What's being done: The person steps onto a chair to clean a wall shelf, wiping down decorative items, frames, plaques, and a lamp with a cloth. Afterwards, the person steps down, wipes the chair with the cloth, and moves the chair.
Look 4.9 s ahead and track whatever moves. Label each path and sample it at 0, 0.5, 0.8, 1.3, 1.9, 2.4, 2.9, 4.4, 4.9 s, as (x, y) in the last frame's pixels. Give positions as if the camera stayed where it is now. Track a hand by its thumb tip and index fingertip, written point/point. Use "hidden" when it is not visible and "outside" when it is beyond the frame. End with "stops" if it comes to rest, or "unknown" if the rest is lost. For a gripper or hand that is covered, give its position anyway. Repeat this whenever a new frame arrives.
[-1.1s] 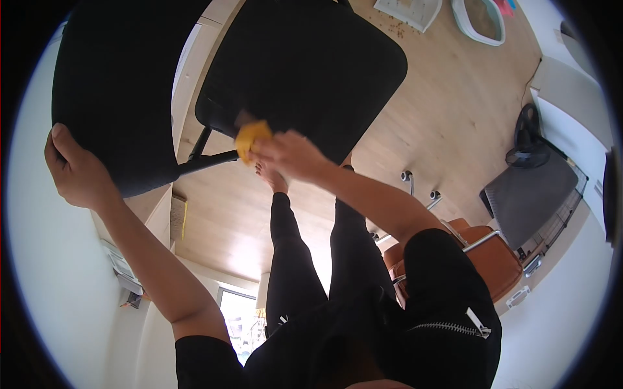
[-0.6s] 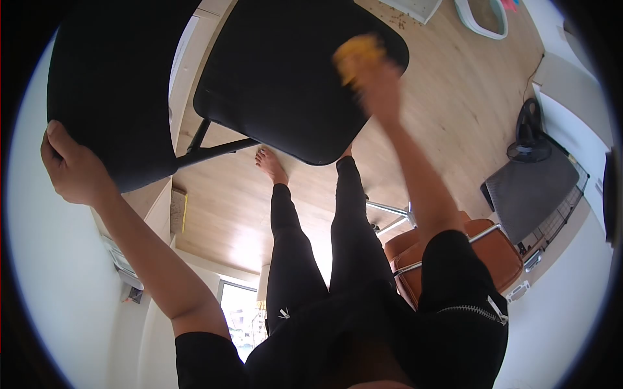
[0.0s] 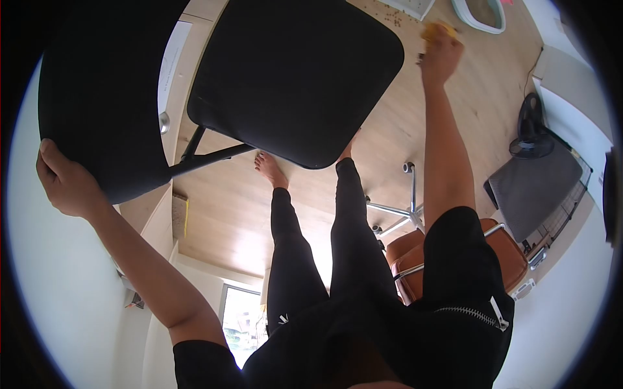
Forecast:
yellow cloth: (437, 34) (261, 65) (358, 12) (206, 115) (411, 54) (397, 55) (331, 169) (83, 73) (69, 127)
black folding chair: (282, 78) (282, 78) (282, 78) (282, 78) (282, 78) (282, 78) (281, 76) (285, 54) (282, 59)
left hand: (46, 141)/(49, 141) (45, 140)/(50, 144) (47, 138)/(51, 139) (45, 140)/(49, 141) (46, 138)/(50, 142) (44, 143)/(49, 142) (45, 142)/(48, 141) (60, 173)/(43, 167) (43, 112)/(48, 95)
right hand: (421, 45)/(422, 29) (281, 70)/(266, 66) (346, 24)/(337, 12) (200, 111)/(193, 105) (392, 49)/(408, 50) (398, 57)/(403, 53) (341, 171)/(348, 166) unknown

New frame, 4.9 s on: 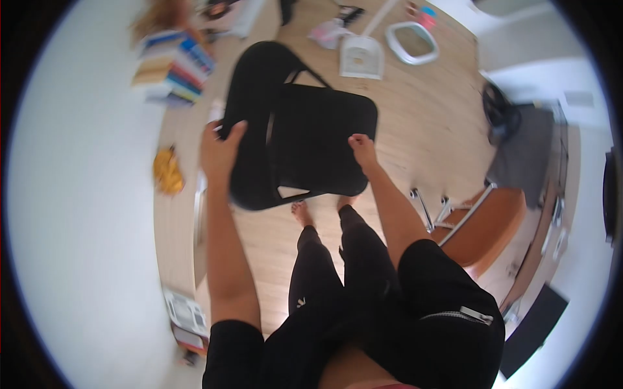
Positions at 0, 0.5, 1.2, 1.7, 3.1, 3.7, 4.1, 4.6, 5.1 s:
black folding chair: (304, 136) (296, 145) (326, 141) (401, 123) (484, 55) (477, 43) (470, 37) (470, 26) (466, 26)
left hand: (242, 125)/(219, 125) (250, 126)/(230, 124) (359, 141)/(335, 117) (521, 136)/(503, 105) (547, 27)/(543, 24) (535, 18)/(532, 16) (527, 12)/(526, 11) (523, 2)/outside outside
right hand: (346, 138)/(353, 136) (363, 139)/(367, 141) (406, 155)/(408, 157) (479, 170)/(475, 175) (534, 73)/(530, 78) (512, 49)/(506, 51) (500, 41)/(494, 42) (502, 31)/(495, 33) (495, 31)/(490, 34)

